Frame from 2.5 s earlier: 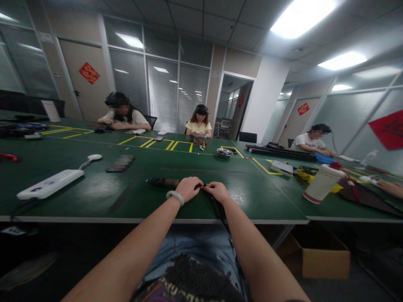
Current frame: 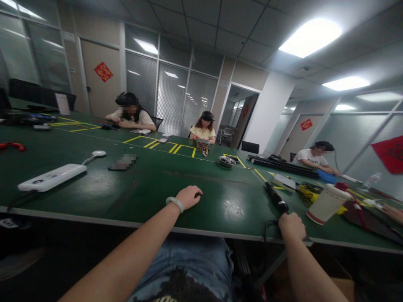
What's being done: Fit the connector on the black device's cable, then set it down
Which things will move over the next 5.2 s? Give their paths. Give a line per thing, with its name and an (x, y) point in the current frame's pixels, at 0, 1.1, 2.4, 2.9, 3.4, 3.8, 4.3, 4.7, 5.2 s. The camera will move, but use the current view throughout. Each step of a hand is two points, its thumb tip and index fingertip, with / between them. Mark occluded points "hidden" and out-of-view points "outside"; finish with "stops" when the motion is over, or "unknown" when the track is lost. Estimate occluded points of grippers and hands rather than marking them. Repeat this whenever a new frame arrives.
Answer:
black electric screwdriver with cable: (276, 199) (280, 198) (200, 190) (201, 188) (177, 188) (177, 188) (174, 188) stops
left hand: (201, 197)/(203, 195) (201, 197)/(203, 196) (203, 197)/(204, 187) (206, 198)/(206, 187) (198, 196)/(199, 187) (203, 194)/(206, 192) (197, 196)/(199, 194) (198, 196)/(199, 193) (206, 205)/(202, 203)
right hand: (288, 214)/(291, 218) (280, 210)/(281, 215) (219, 207)/(220, 207) (219, 203)/(222, 204) (206, 190)/(208, 193) (211, 191)/(211, 193) (206, 202)/(206, 201) (203, 187)/(202, 187) (204, 187)/(205, 188)

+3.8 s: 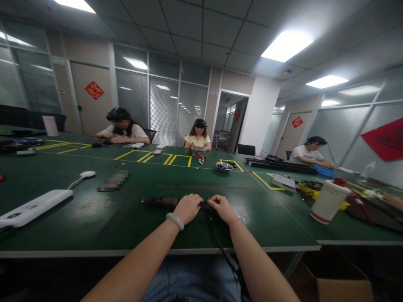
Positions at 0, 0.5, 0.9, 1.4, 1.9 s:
left hand: (200, 206)/(203, 204) (194, 209)/(196, 206) (195, 209)/(195, 206) (203, 218)/(199, 217) (209, 219)/(202, 220)
right hand: (208, 202)/(209, 204) (203, 215)/(204, 214) (200, 198)/(199, 199) (201, 199)/(202, 199) (202, 197)/(203, 197)

